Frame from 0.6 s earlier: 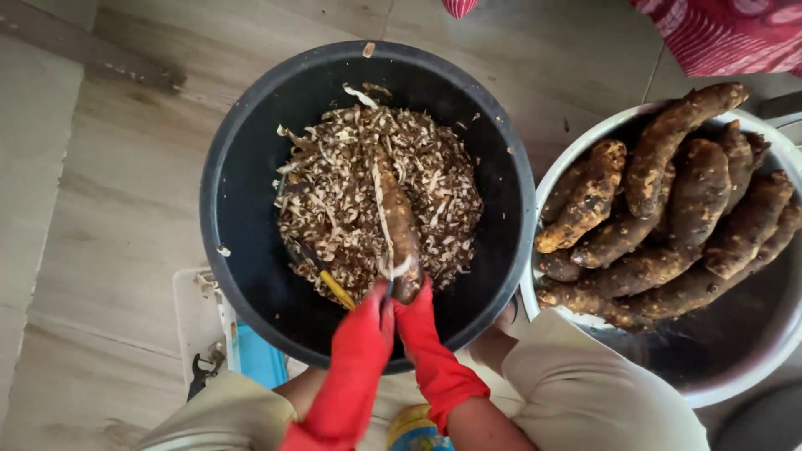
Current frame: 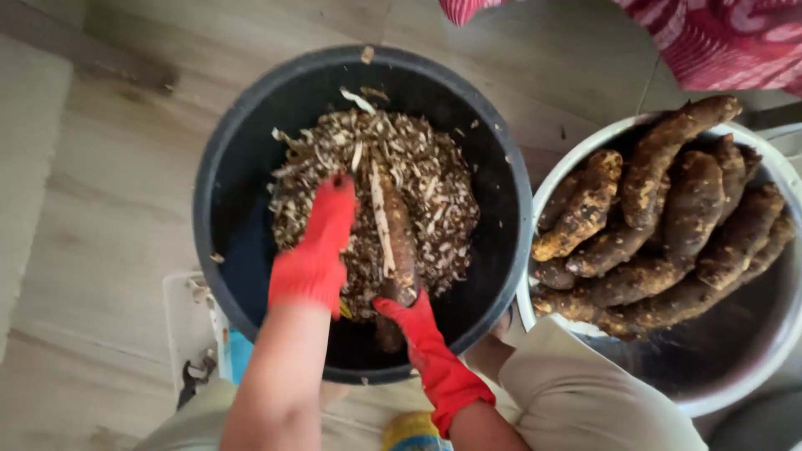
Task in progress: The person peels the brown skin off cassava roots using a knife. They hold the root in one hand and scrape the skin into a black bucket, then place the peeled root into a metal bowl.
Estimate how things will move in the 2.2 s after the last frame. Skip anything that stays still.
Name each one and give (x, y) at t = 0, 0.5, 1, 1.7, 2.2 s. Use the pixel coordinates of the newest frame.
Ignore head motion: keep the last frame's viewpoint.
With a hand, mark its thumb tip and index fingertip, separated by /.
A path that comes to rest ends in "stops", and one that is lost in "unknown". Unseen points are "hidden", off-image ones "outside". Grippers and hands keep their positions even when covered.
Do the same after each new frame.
small dark peeling knife: (341, 179) (366, 232) (370, 263) (355, 184) (364, 243)
left hand: (344, 182)/(345, 186) (369, 243)/(365, 239) (370, 273)/(368, 264) (359, 186)/(359, 190) (365, 248)/(366, 244)

